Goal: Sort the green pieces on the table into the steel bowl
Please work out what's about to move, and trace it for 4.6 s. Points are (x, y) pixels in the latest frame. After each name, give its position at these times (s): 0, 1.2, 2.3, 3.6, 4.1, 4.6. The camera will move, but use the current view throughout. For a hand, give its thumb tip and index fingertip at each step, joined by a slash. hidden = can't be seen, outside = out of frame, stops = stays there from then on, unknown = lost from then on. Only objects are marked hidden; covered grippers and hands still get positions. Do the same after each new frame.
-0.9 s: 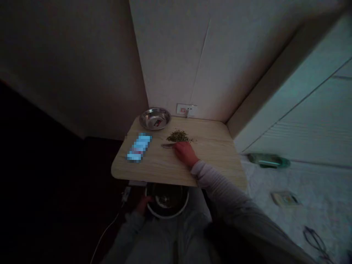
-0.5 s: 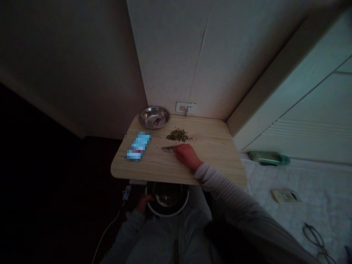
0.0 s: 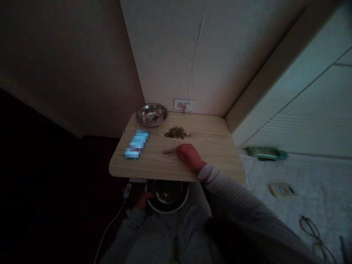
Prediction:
clear plastic scraper: (169, 151) (153, 148) (147, 157) (192, 167) (174, 175) (188, 146)
right hand: (178, 153)/(176, 152) (160, 148)/(159, 148) (155, 156)/(154, 157) (201, 171)/(200, 168) (183, 176)/(180, 173) (196, 148)/(194, 145)

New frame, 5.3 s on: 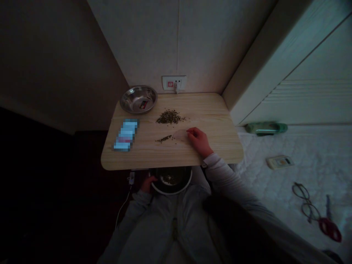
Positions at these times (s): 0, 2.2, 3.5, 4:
clear plastic scraper: (181, 135) (183, 143) (161, 160) (167, 151)
large steel bowl with a bright rim: (171, 175) (171, 175) (163, 174) (164, 174)
right hand: (190, 135)/(187, 133) (192, 141)/(189, 140) (169, 158)/(166, 154) (174, 151)/(172, 148)

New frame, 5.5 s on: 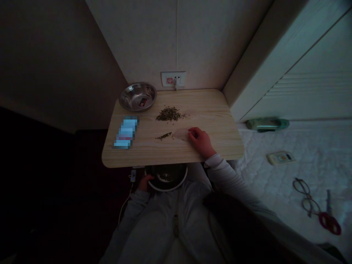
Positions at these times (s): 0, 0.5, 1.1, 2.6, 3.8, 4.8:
clear plastic scraper: (182, 134) (180, 135) (175, 137) (177, 152) (162, 151) (176, 126)
right hand: (191, 134)/(189, 131) (188, 135)/(186, 132) (183, 137)/(181, 134) (184, 155)/(182, 151) (170, 150)/(168, 147) (185, 127)/(183, 123)

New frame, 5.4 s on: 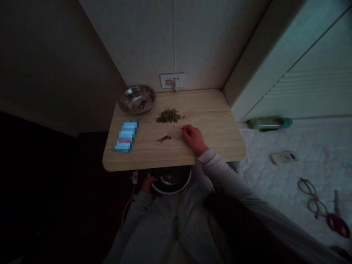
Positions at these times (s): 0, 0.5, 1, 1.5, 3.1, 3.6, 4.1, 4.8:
clear plastic scraper: (176, 133) (175, 135) (174, 136) (173, 140) (171, 141) (170, 144) (161, 150) (159, 163)
right hand: (184, 131)/(182, 130) (183, 133)/(181, 132) (180, 136)/(178, 134) (180, 138)/(178, 137) (179, 142)/(177, 138) (178, 144)/(176, 141) (169, 149)/(167, 146) (166, 161)/(163, 157)

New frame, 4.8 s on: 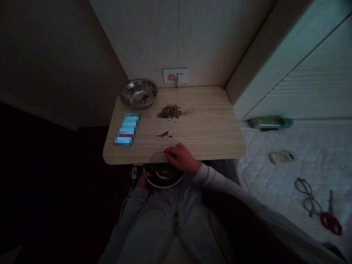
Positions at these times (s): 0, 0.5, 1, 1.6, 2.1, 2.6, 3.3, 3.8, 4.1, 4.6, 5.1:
clear plastic scraper: (159, 158) (178, 132) (176, 136) (170, 141) (165, 142) (165, 146) (164, 151) (163, 151) (163, 153) (164, 155) (164, 156)
right hand: (167, 156)/(164, 152) (186, 133)/(184, 130) (184, 135)/(182, 134) (178, 139)/(176, 137) (173, 141)/(171, 139) (173, 144)/(171, 142) (172, 149)/(170, 147) (171, 149)/(168, 147) (171, 151)/(168, 149) (170, 153)/(168, 151) (170, 154)/(168, 152)

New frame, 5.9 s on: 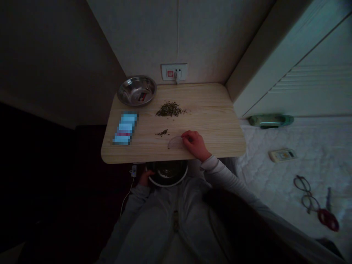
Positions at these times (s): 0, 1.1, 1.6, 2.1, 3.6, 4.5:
clear plastic scraper: (175, 142) (174, 149) (174, 151) (176, 152) (186, 118) (171, 123)
right hand: (184, 139)/(181, 138) (181, 145)/(179, 144) (181, 147)/(179, 146) (181, 147)/(179, 147) (193, 116)/(191, 115) (178, 122)/(177, 121)

